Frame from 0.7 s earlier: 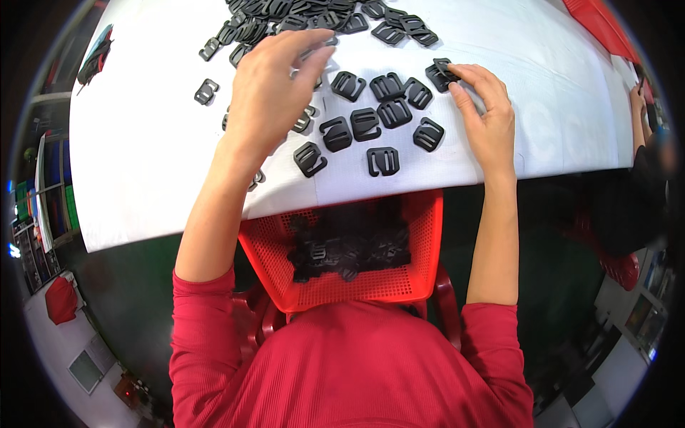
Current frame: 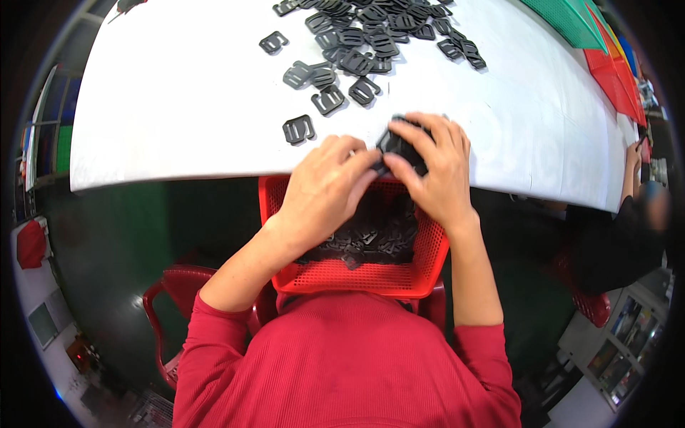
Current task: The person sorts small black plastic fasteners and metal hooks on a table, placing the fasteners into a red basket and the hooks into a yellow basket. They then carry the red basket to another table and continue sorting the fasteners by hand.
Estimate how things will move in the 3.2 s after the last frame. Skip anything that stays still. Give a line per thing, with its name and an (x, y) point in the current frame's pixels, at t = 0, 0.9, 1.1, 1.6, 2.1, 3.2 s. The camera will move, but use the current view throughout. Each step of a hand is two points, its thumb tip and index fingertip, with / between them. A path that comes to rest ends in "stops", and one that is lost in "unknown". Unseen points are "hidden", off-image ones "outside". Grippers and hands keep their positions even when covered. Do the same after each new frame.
black plastic buckle: (329, 101) (329, 101) (331, 98) (346, 130) stops
black plastic buckle: (356, 63) (356, 63) (360, 66) (396, 118) stops
black plastic buckle: hidden hidden hidden (382, 45) (426, 101) (426, 101)
left hand: (368, 177)/(374, 157) (363, 133)/(368, 107) (323, 115)/(327, 90) (350, 81)/(355, 56) (356, 74)/(362, 56) (299, 102)/(297, 76)
right hand: (391, 160)/(397, 131) (430, 109)/(431, 100) (371, 81)/(373, 65) (396, 65)/(388, 49) (418, 83)/(413, 65) (368, 71)/(362, 52)

